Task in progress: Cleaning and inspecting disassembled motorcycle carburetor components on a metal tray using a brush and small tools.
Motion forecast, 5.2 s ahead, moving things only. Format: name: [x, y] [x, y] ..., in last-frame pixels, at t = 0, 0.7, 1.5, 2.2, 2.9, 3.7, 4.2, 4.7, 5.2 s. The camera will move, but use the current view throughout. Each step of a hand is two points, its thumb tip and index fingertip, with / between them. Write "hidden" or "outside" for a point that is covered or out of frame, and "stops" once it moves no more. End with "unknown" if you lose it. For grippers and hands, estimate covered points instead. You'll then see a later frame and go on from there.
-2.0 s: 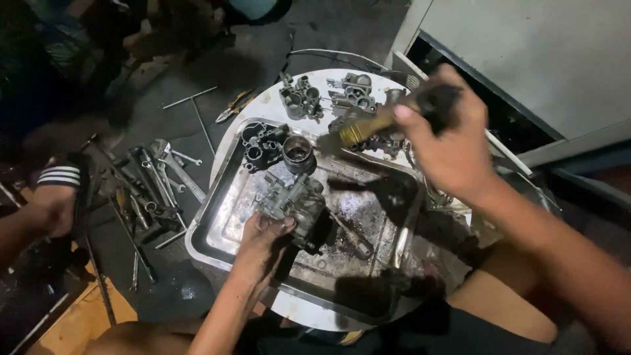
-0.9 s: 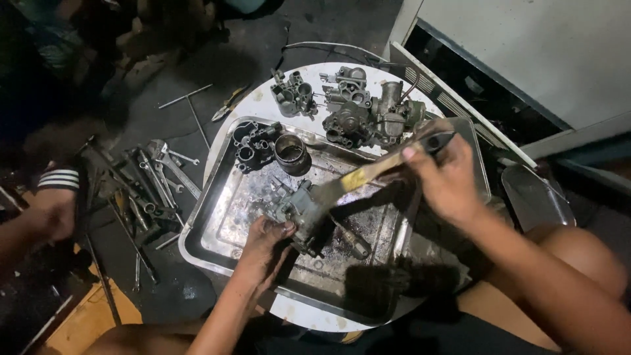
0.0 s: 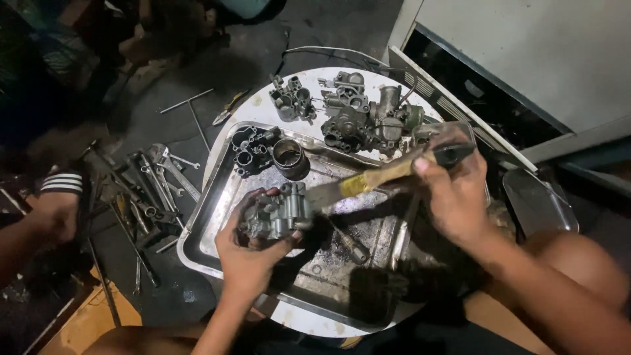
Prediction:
wooden-handled paintbrush: [386, 175] [387, 182] [390, 149] [376, 158] [359, 187] [372, 195] [358, 198] [372, 196] [379, 191]
grey carburetor body: [279, 214] [271, 204] [288, 205] [297, 216] [288, 203] [284, 200] [281, 199] [283, 198] [292, 198]
left hand: [297, 239]/[269, 194] [283, 215]/[266, 199] [282, 208]/[279, 194] [294, 200]/[278, 210] [263, 202]/[292, 186] [257, 194]/[287, 187] [252, 189]/[282, 179] [251, 189]/[286, 183] [267, 189]/[287, 183]
right hand: [420, 159]/[428, 159] [421, 179]/[426, 167] [429, 131]/[433, 124] [403, 140]/[409, 134] [387, 181]/[389, 176] [388, 203]/[401, 194] [381, 199]/[383, 188] [389, 206]/[389, 199] [397, 194]/[397, 181]

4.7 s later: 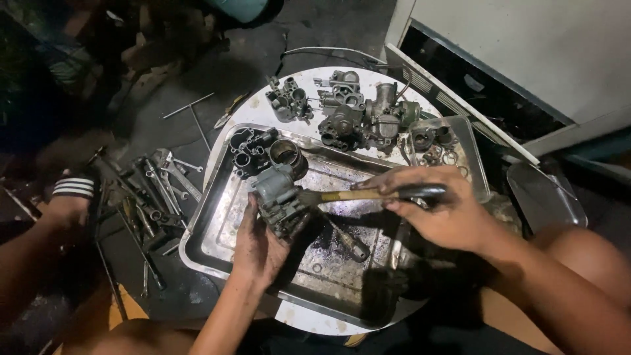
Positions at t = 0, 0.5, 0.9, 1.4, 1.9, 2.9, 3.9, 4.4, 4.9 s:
wooden-handled paintbrush: [367, 194] [374, 189] [384, 157] [393, 132] [389, 147] [372, 149] [369, 177] [348, 187] [332, 201]
grey carburetor body: [281, 199] [290, 199] [301, 193] [297, 189] [309, 203] [316, 214] [311, 230] [306, 231] [302, 233]
left hand: [249, 191]/[284, 184] [265, 191]/[286, 184] [280, 192]/[305, 191] [309, 199]/[300, 182] [326, 225]/[294, 178] [317, 235]/[300, 189] [306, 258]/[292, 211] [306, 261]/[285, 217] [303, 267]/[284, 226]
right hand: [384, 204]/[384, 197] [391, 192]/[392, 179] [412, 141]/[419, 132] [437, 116]/[457, 97] [425, 127]/[450, 104] [398, 128]/[400, 119] [386, 165]/[386, 154] [367, 182]/[370, 169] [351, 181]/[354, 174]

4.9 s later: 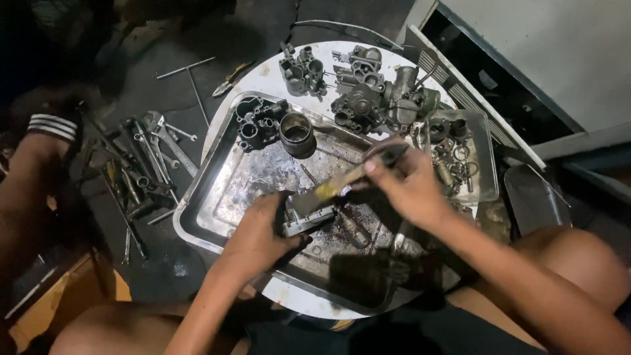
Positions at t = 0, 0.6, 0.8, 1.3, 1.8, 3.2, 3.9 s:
wooden-handled paintbrush: [343, 181] [350, 169] [324, 193] [343, 183] [335, 187] [344, 174] [359, 163]
left hand: [304, 247]/[287, 203] [287, 249]/[278, 205] [285, 251]/[276, 208] [279, 248]/[272, 210] [284, 244]/[274, 208] [299, 245]/[280, 193] [314, 238]/[289, 203]
right hand: [365, 162]/[368, 156] [367, 154]/[373, 144] [343, 182]/[345, 171] [360, 174]/[363, 166] [354, 177]/[356, 168] [358, 160]/[363, 152] [379, 147]/[385, 143]

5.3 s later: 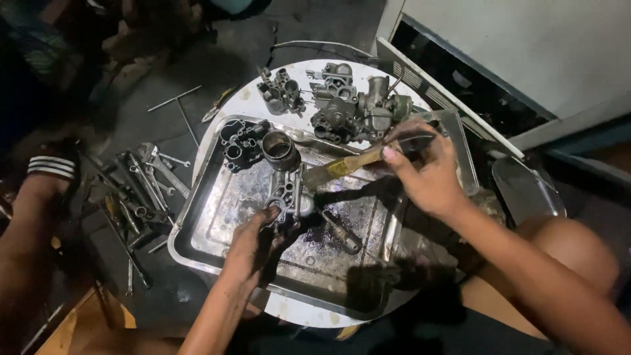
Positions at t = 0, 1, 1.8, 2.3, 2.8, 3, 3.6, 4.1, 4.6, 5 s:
wooden-handled paintbrush: [363, 160] [366, 164] [367, 170] [363, 187] [376, 179] [375, 173] [363, 181] [354, 157] [298, 128] [272, 124]
grey carburetor body: [289, 202] [225, 195] [227, 185] [228, 191] [228, 191] [228, 191] [230, 194] [231, 189] [220, 187] [217, 189]
left hand: [275, 216]/[281, 218] [242, 227]/[210, 200] [239, 209]/[229, 212] [208, 207]/[185, 207] [241, 216]/[190, 220] [234, 223]/[191, 226] [249, 221]/[206, 189] [265, 203]/[213, 178] [273, 200]/[248, 181] [281, 192]/[255, 174]
right hand: [379, 152]/[386, 142] [394, 157]/[399, 149] [388, 173]/[391, 164] [374, 179]/[378, 169] [388, 171]/[390, 168] [387, 169]/[389, 163] [385, 194]/[381, 179] [370, 164]/[374, 158] [306, 119]/[304, 113] [269, 139]/[268, 110]

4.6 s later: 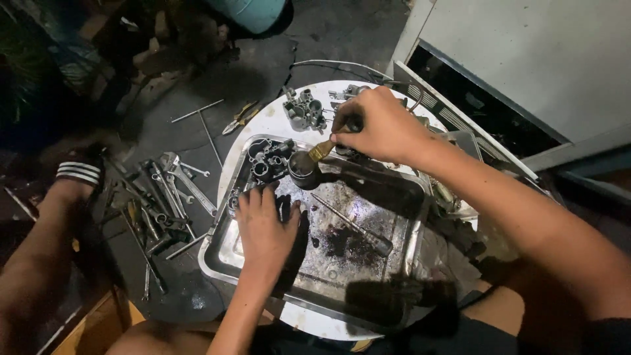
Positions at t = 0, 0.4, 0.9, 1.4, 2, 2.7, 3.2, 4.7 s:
wooden-handled paintbrush: [327, 146] [302, 141] stops
dark carburetor body: [357, 139] [357, 139] [357, 139] [355, 142] [361, 141] [355, 139] [362, 130] [341, 243]
left hand: [296, 212]/[273, 193] [303, 204]/[280, 186] [319, 202]/[303, 185] [347, 211]/[338, 196] [344, 216]/[333, 201] [356, 162]/[332, 129] [363, 156]/[340, 125] [346, 265]/[323, 233]
right hand: [335, 139]/[334, 133] [299, 155]/[299, 129] [382, 167]/[391, 128] [366, 149]/[354, 133] [368, 141]/[369, 125] [366, 149]/[366, 133] [372, 146]/[370, 125] [354, 245]/[348, 226]

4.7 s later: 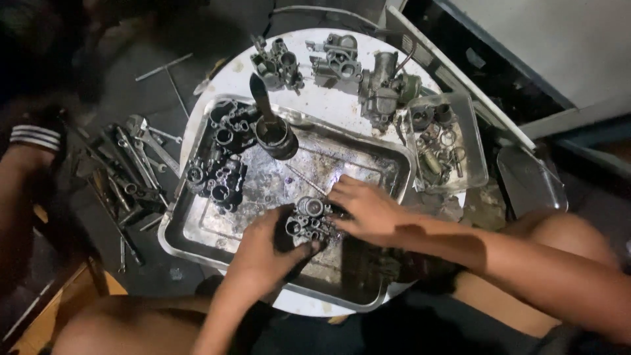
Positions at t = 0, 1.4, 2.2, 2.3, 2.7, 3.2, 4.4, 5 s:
dark carburetor body: [311, 223] [329, 221] [329, 221] [329, 221] [329, 221] [316, 222] [310, 223] [311, 222]
yellowish carburetor float assembly: hidden [321, 202] [328, 184] [331, 182] [333, 174] [320, 161] [322, 171] [322, 171]
left hand: [318, 246]/[295, 210] [297, 208]/[304, 190] [313, 210]/[323, 212] [316, 207]/[324, 210] [299, 200]/[305, 188] [314, 249]/[290, 216] [291, 247]/[291, 220] [290, 247]/[288, 226]
right hand: [331, 222]/[326, 201] [342, 193]/[339, 202] [350, 203]/[344, 190] [352, 199]/[345, 182] [351, 190]/[346, 180] [357, 171]/[333, 167] [339, 234]/[326, 210] [350, 226]/[334, 190]

